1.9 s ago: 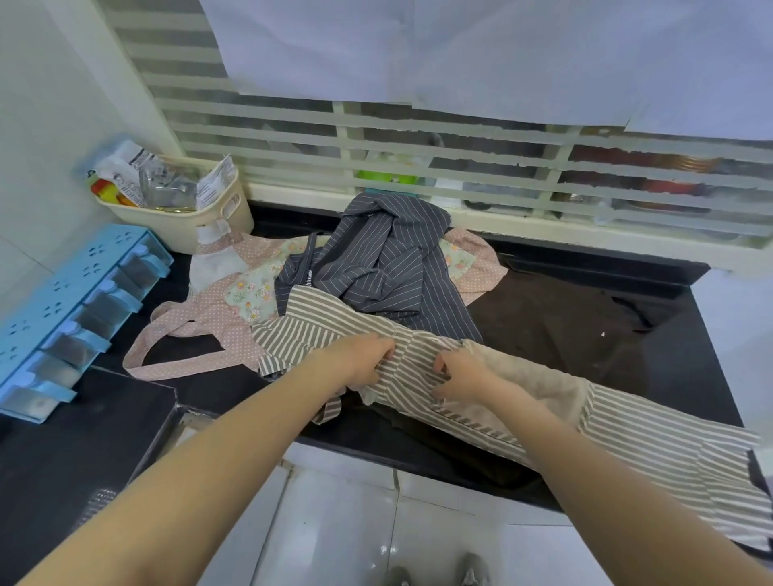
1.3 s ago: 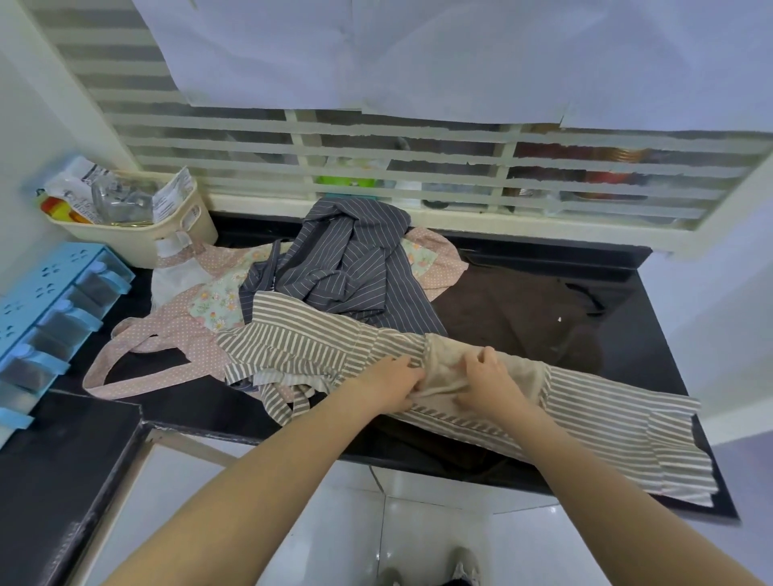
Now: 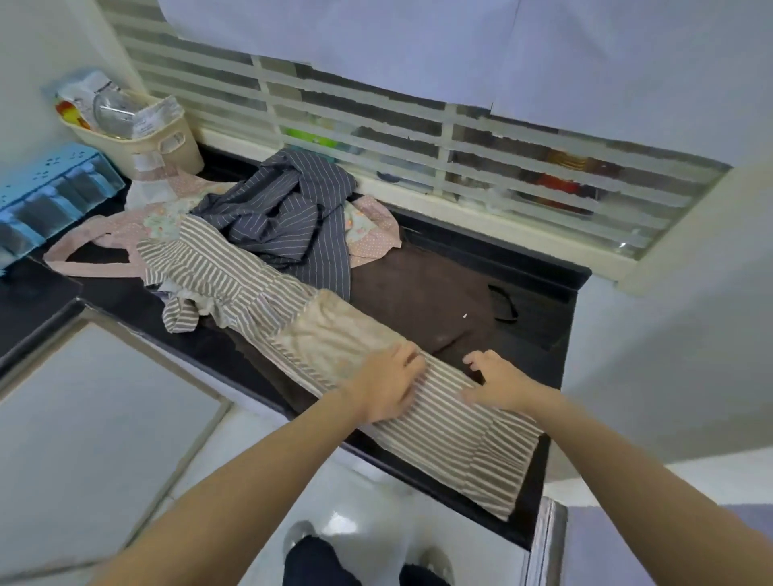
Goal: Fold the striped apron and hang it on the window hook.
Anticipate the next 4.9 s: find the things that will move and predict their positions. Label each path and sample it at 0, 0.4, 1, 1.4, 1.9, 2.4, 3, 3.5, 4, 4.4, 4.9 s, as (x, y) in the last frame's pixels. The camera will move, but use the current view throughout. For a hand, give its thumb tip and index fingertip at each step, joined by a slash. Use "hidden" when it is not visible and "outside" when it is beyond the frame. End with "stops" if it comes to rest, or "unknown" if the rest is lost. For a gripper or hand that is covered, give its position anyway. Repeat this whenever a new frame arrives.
beige and white striped apron: (335, 338) (351, 348) (344, 352) (337, 359) (331, 355) (323, 352) (325, 352) (303, 340) (292, 332) (294, 328) (274, 316)
left hand: (414, 388)/(419, 365) (489, 488)/(479, 453) (459, 464)/(449, 462) (433, 464)/(438, 468) (426, 435)/(424, 453) (417, 445)/(436, 409) (399, 468)/(401, 423) (354, 418)/(362, 426) (381, 446)/(345, 403) (369, 432)/(346, 376) (296, 365)/(300, 389)
right hand: (453, 391)/(460, 357) (492, 410)/(495, 403) (514, 402)/(489, 380) (508, 434)/(469, 393) (444, 368)/(460, 389) (443, 369)/(435, 359) (458, 400)/(418, 384) (397, 338)/(394, 337) (390, 338)/(386, 341) (393, 404)/(358, 351) (316, 317)/(340, 318)

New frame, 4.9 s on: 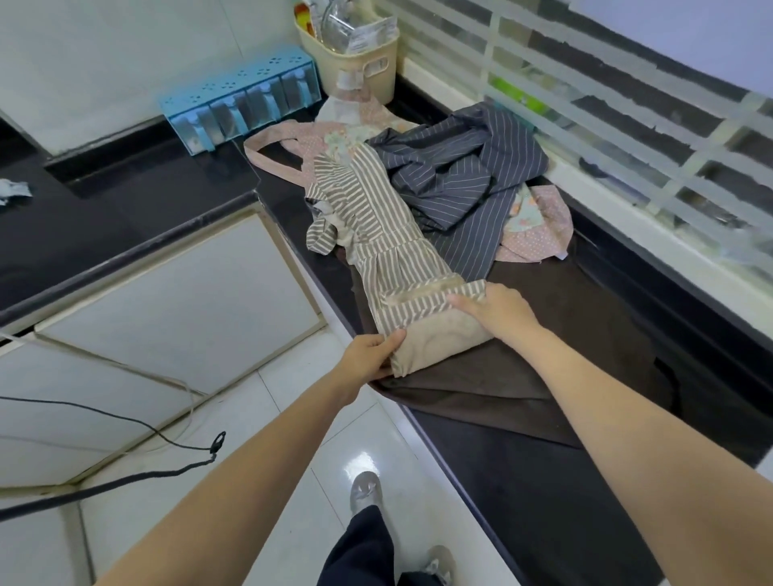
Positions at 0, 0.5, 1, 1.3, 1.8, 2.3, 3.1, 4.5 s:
beige and white striped apron: (405, 272) (392, 267) (392, 265) (396, 262) (376, 238) (377, 233) (389, 261) (390, 261)
left hand: (405, 329)/(400, 352) (408, 312)/(390, 294) (432, 329)/(420, 290) (409, 372)/(412, 294) (367, 268)/(377, 285) (366, 252)/(344, 236) (355, 249)/(352, 247) (315, 191)/(294, 203)
right hand: (445, 292)/(465, 301) (445, 272)/(455, 277) (428, 290)/(439, 271) (459, 326)/(430, 277) (400, 242)/(424, 237) (397, 225)/(421, 226) (401, 272)/(412, 268) (384, 182)/(386, 191)

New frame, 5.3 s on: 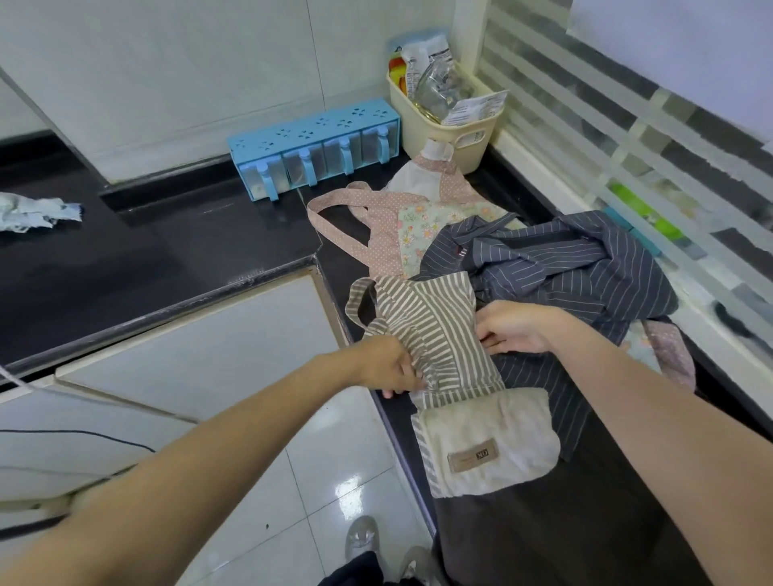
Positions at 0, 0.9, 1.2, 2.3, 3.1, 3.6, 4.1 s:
left hand: (425, 383)/(408, 391) (433, 325)/(419, 343) (380, 308)/(379, 325) (386, 214)/(410, 199) (393, 272)/(393, 258) (406, 252)/(400, 250) (424, 281)/(420, 281)
right hand: (476, 342)/(458, 338) (449, 348)/(427, 311) (446, 317)/(434, 285) (459, 287)/(453, 267) (429, 298)/(436, 288) (435, 319)/(444, 325) (428, 309)/(433, 308)

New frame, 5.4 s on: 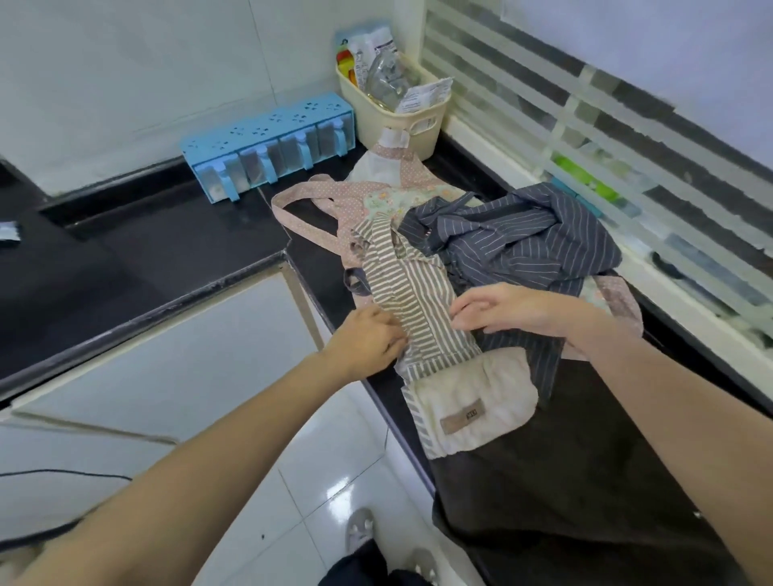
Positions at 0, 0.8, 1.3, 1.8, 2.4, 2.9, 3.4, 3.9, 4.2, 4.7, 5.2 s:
beige and white striped apron: (441, 356) (443, 356) (468, 427) (468, 425) (513, 470) (510, 468) (539, 461) (537, 469) (526, 468) (523, 459) (515, 469)
left hand: (409, 333)/(407, 333) (443, 438)/(440, 360) (440, 427)/(434, 430) (440, 376)/(438, 382) (472, 395)/(464, 410) (491, 469)/(450, 459) (518, 455)/(496, 456) (482, 364)/(473, 377) (447, 370)/(444, 378) (480, 354)/(477, 341) (495, 465)/(491, 445)
right hand: (453, 330)/(445, 322) (485, 402)/(446, 349) (493, 443)/(478, 427) (498, 451)/(480, 403) (556, 554)/(535, 524) (523, 410)/(524, 413) (542, 381)/(534, 379) (505, 363)/(500, 365) (511, 347)/(513, 350) (512, 359)/(516, 355) (561, 531)/(533, 482)

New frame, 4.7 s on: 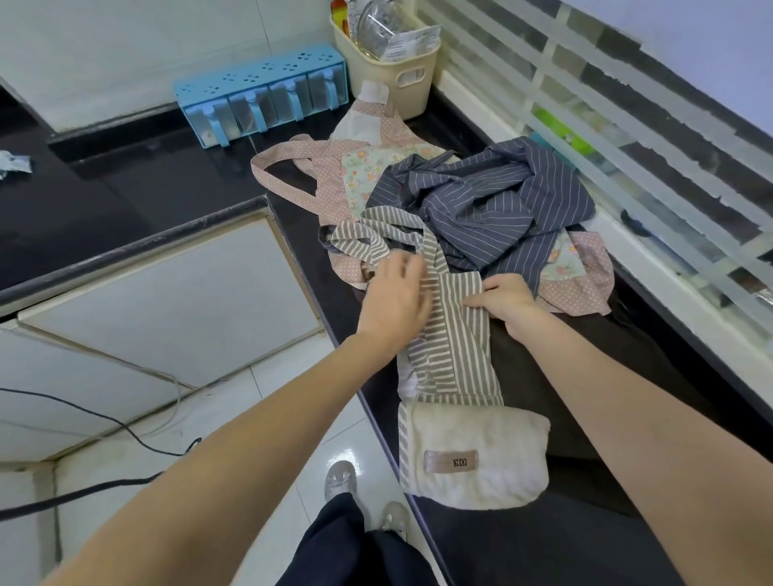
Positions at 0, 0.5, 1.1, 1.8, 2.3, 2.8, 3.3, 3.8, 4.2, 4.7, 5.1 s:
beige and white striped apron: (457, 393) (444, 399) (446, 386) (446, 356) (427, 331) (415, 301) (436, 249) (499, 230) (505, 240) (494, 229) (499, 195)
left hand: (422, 289)/(421, 277) (426, 394)/(427, 378) (424, 460)/(435, 415) (438, 404)/(444, 327) (426, 357)/(429, 323) (414, 255)/(446, 224) (456, 187)/(455, 184) (498, 191)/(523, 139) (481, 224)/(535, 153) (473, 224)/(484, 200) (490, 183)/(475, 159)
right hand: (461, 304)/(468, 301) (471, 451)/(461, 413) (448, 377)/(454, 371) (444, 364)/(453, 319) (447, 363)/(437, 306) (413, 302)/(422, 287) (446, 234)/(466, 233) (515, 182)/(520, 183) (547, 182)/(549, 172) (602, 133)/(601, 138) (591, 163)/(596, 145)

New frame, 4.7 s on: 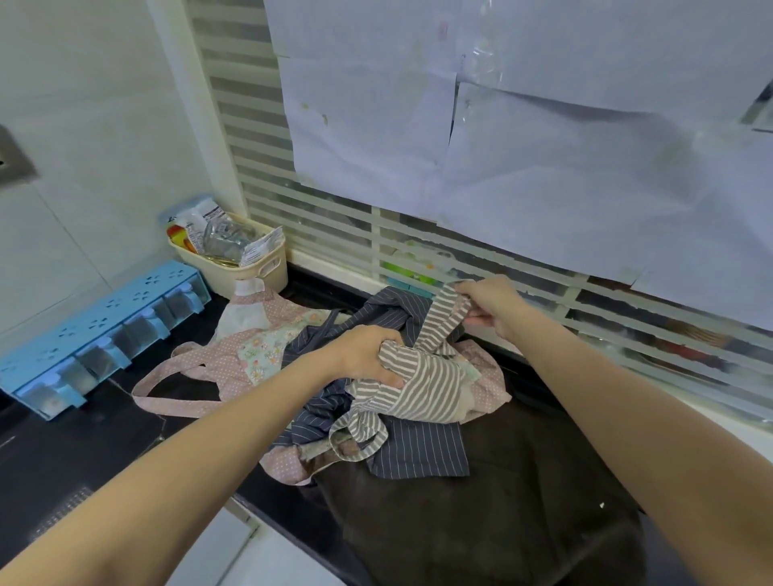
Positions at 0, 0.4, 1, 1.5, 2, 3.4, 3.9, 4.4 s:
beige and white striped apron: (420, 381) (409, 353) (405, 328) (395, 279) (382, 260) (385, 248) (409, 270) (397, 341)
left hand: (403, 384)/(400, 360) (398, 347)/(379, 334) (391, 321)/(377, 312) (365, 269)/(361, 263) (352, 252)/(356, 250) (369, 257)/(379, 261) (374, 298)/(372, 303) (402, 341)/(408, 303)
right hand: (453, 290)/(455, 294) (458, 311)/(450, 294) (463, 323)/(453, 329) (436, 325)/(429, 335) (439, 286)/(430, 287) (405, 246)/(382, 261) (405, 272)/(424, 235) (397, 318)/(390, 278)

